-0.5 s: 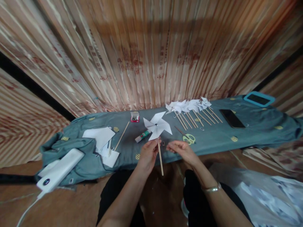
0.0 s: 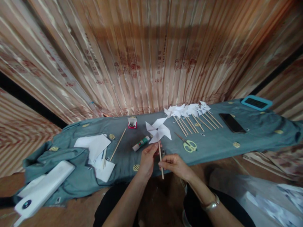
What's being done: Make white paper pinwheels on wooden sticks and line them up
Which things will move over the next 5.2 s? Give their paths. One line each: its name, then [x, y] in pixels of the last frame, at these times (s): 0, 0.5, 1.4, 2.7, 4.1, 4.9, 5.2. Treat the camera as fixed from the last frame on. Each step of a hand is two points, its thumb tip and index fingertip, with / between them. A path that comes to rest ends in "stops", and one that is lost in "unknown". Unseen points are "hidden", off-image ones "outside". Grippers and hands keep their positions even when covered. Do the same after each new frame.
left hand: [160, 144]/[160, 143] [161, 145]/[161, 143] [161, 150]/[159, 148] [161, 149]/[160, 147] [163, 149]/[162, 147] stops
right hand: [158, 163]/[161, 170] [156, 157]/[159, 162] [167, 134]/[168, 137] [175, 131]/[175, 135] [170, 136]/[172, 138] [167, 139]/[168, 143] [165, 140]/[167, 144]

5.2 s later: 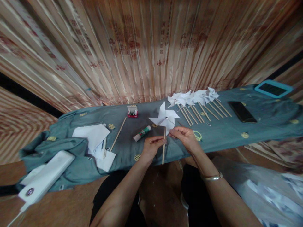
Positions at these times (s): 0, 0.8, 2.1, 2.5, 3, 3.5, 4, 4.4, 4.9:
white paper pinwheel on wooden stick: [166, 122] [166, 122] [172, 126] [171, 125] [169, 124] [169, 123] [168, 123] [169, 123] [166, 122]
left hand: [168, 140]/[166, 138] [168, 141]/[167, 139] [172, 144]/[171, 142] [172, 143]/[170, 141] [171, 143]/[169, 141] [170, 142]/[169, 140] [170, 142]/[169, 140] [171, 142]/[169, 141] [167, 142]/[166, 140]
right hand: [169, 131]/[170, 134] [181, 122]/[181, 128] [184, 123]/[184, 125] [182, 124]/[183, 126] [178, 126]/[179, 127] [176, 127]/[176, 129] [173, 128]/[173, 131] [170, 130]/[170, 133] [184, 122]/[184, 127]

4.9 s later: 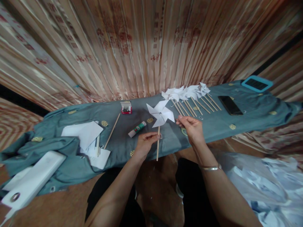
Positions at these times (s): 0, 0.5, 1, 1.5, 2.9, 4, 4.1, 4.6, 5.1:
right hand: [178, 116]/[177, 121] [174, 117]/[174, 120] [169, 119]/[169, 122] [163, 122]/[165, 126] [163, 121]/[164, 128] [167, 116]/[169, 121] [167, 117]/[168, 122] [163, 119]/[166, 126] [162, 119]/[165, 127]

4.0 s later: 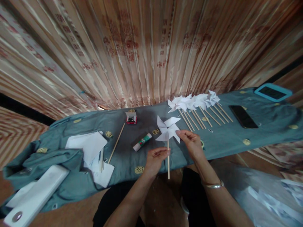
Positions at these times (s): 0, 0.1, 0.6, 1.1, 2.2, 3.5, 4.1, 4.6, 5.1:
white paper pinwheel on wooden stick: [168, 132] [168, 132] [166, 132] [165, 132] [166, 131] [164, 111] [163, 111] [161, 112] [161, 112]
white paper pinwheel on wooden stick: [177, 107] [177, 107] [177, 107] [177, 107] [177, 107] [177, 107] [177, 107] [177, 107] [170, 110]
left hand: [173, 151]/[170, 150] [173, 151]/[170, 149] [172, 150]/[170, 149] [172, 150]/[169, 149] [172, 151]/[170, 149] [168, 150]/[166, 144] [170, 150]/[168, 144] stops
right hand: [176, 132]/[177, 137] [176, 133]/[177, 137] [172, 136]/[174, 142] [171, 136]/[174, 143] [168, 139]/[170, 145] [167, 118]/[170, 122] [166, 116]/[168, 117] [182, 119]/[185, 119] [177, 119]/[180, 121]

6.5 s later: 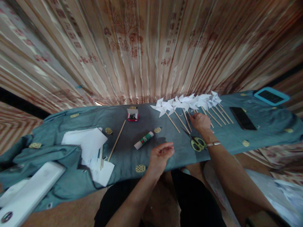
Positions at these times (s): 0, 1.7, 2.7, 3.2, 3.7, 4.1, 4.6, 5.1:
left hand: [177, 150]/[174, 144] [171, 151]/[168, 145] [156, 153]/[155, 149] unknown
right hand: [190, 117]/[193, 119] [206, 116]/[208, 117] [165, 127]/[164, 126] [158, 152]/[156, 152] [159, 153]/[157, 151] [158, 153]/[156, 152] [158, 153]/[156, 152] [153, 153]/[151, 151]

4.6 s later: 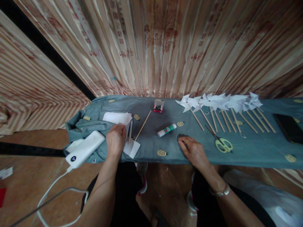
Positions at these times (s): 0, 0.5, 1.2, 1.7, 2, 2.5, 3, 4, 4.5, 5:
white square paper sheet: [125, 123] [126, 123] [129, 122] [156, 129] [164, 130] [171, 135] [170, 135] [169, 137] [165, 133] [183, 141]
white square paper sheet: hidden hidden hidden hidden hidden hidden hidden [169, 129] [175, 127] [137, 120]
left hand: [125, 128]/[127, 128] [124, 127]/[126, 128] [129, 130]/[131, 130] [155, 135]/[157, 135] [162, 141]/[167, 136] [163, 141]/[166, 141] [164, 143]/[164, 145] [159, 140]/[159, 141] [153, 131]/[153, 132] [176, 163]/[177, 159]
right hand: [180, 142]/[178, 141] [175, 140]/[172, 139] [173, 139]/[170, 139] [161, 139]/[159, 134] [172, 130]/[169, 129] [180, 129]/[177, 132] [178, 135]/[177, 140] [179, 134]/[177, 138] [176, 137]/[176, 141] [146, 121]/[147, 127]

